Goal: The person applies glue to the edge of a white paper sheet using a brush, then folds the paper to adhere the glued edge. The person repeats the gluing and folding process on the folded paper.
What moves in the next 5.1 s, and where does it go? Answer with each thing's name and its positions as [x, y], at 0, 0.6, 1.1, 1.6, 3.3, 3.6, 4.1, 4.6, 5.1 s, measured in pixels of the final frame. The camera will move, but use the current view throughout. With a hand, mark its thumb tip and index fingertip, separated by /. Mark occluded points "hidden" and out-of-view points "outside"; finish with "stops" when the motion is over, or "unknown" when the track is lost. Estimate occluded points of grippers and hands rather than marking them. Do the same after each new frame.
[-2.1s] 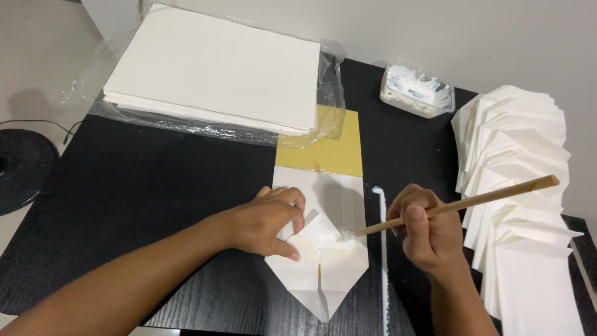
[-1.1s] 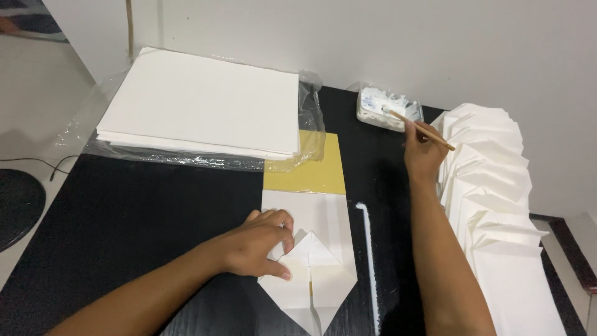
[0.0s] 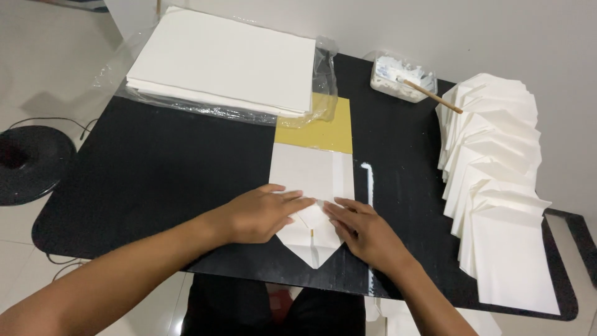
long wooden glue brush: [429, 94] [429, 94] [429, 94] [429, 94] [435, 67] [464, 71] [495, 89] [448, 259] [418, 294]
left hand: [289, 218]/[308, 204] [296, 259]/[316, 217] [305, 227]/[312, 185] [312, 216]/[311, 175] [309, 226]/[321, 216] [296, 240]/[312, 230] [294, 270]/[305, 235] [304, 265]/[305, 214] [304, 309]/[300, 219]
right hand: [336, 226]/[325, 207] [325, 261]/[324, 201] [314, 227]/[319, 197] [403, 133]/[422, 146] [453, 65]/[439, 74] [494, 72]/[472, 80] [591, 70]/[537, 85] [466, 249]/[459, 243] [414, 286]/[407, 276]

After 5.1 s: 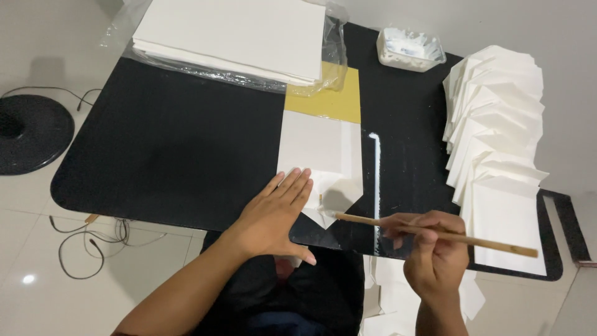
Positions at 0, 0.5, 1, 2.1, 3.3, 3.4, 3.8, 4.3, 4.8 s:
long wooden glue brush: [431, 233] [426, 254] [450, 269] [446, 280] [437, 234] [443, 237] [416, 232] [453, 243] [444, 245]
folded white paper bag: [321, 166] [320, 172] [315, 183] stops
left hand: [315, 262]/[312, 180] [312, 257]/[310, 186] [313, 253]/[305, 198] [308, 251]/[304, 201] [302, 248]/[304, 203] [302, 248]/[305, 203] [304, 248]/[305, 203] stops
right hand: [425, 231]/[418, 224] [420, 256]/[399, 251] [423, 262]/[417, 257] [436, 281]/[430, 277] [423, 236]/[419, 235] [429, 238]/[425, 238] [406, 235]/[402, 233] [433, 242]/[430, 241] [426, 244]/[425, 244]

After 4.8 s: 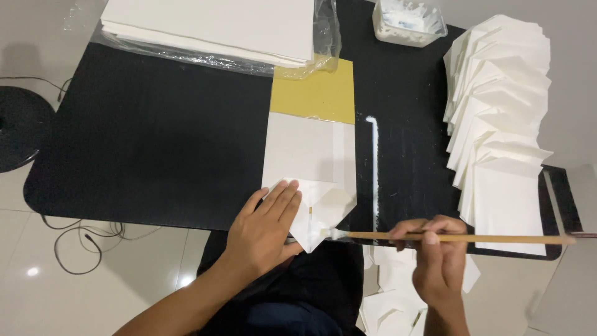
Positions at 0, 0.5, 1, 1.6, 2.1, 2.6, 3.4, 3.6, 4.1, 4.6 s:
long wooden glue brush: [448, 238] [436, 239] [436, 241] [441, 243] [436, 245] [448, 241] [448, 233] [459, 236] [429, 285] [391, 303]
right hand: [428, 234]/[427, 234] [419, 237]/[416, 235] [421, 239]/[418, 239] [429, 241]/[427, 241] [424, 241]/[422, 241] [433, 238]/[431, 237] [433, 229]/[431, 228] [446, 231]/[443, 230] [427, 284]/[415, 285] [388, 308]/[375, 294]

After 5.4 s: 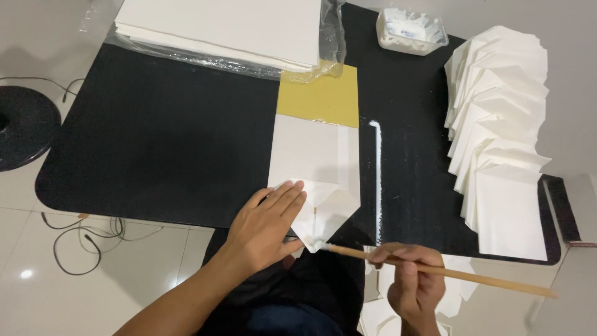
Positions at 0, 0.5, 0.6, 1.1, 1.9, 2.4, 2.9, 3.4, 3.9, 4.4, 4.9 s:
long wooden glue brush: [431, 269] [430, 249] [416, 238] [440, 239] [446, 245] [418, 242] [424, 245] [426, 249] [504, 229] [500, 27] [452, 37]
left hand: [302, 241]/[305, 194] [304, 240]/[305, 195] [303, 242]/[305, 195] [303, 241]/[305, 194] [303, 242]/[306, 195] [304, 242]/[305, 194] [304, 243]/[306, 194] [304, 242]/[306, 194] [324, 227]/[312, 190] [318, 210]/[312, 172] [314, 209]/[312, 198]
right hand: [406, 261]/[399, 256] [417, 245]/[412, 239] [404, 235]/[400, 231] [431, 234]/[429, 230] [438, 242]/[436, 237] [415, 239]/[412, 237] [423, 244]/[420, 240] [425, 248]/[422, 245] [499, 220]/[498, 213] [484, 21]/[487, 22] [441, 31]/[447, 31]

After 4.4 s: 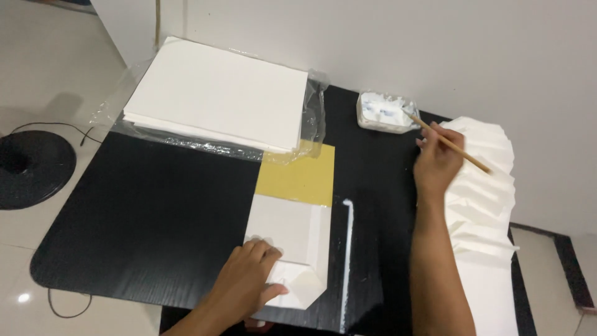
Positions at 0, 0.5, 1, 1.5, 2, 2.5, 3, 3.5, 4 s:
long wooden glue brush: [446, 141] [415, 134] [408, 136] stops
folded white paper bag: [286, 250] [285, 249] [270, 257] [247, 279] [188, 273] [232, 296] [199, 288] [196, 278] [199, 268]
yellow cardboard template: [296, 175] [296, 175] [296, 175] [285, 200] [277, 221] [314, 263] [268, 274] stops
left hand: [284, 295]/[281, 256] [282, 291]/[280, 280] [271, 293]/[268, 283] [226, 316]/[223, 314] [153, 306]/[147, 297] [209, 301]/[180, 303] [187, 297]/[183, 294] [193, 279]/[189, 282] [189, 270]/[193, 266]
right hand: [434, 132]/[437, 133] [407, 126]/[412, 126] [400, 202]/[431, 196] [307, 206]/[325, 183] [293, 237]/[321, 234] [308, 321]/[325, 292] outside/[235, 283] [282, 293]/[315, 275] [293, 281]/[329, 264]

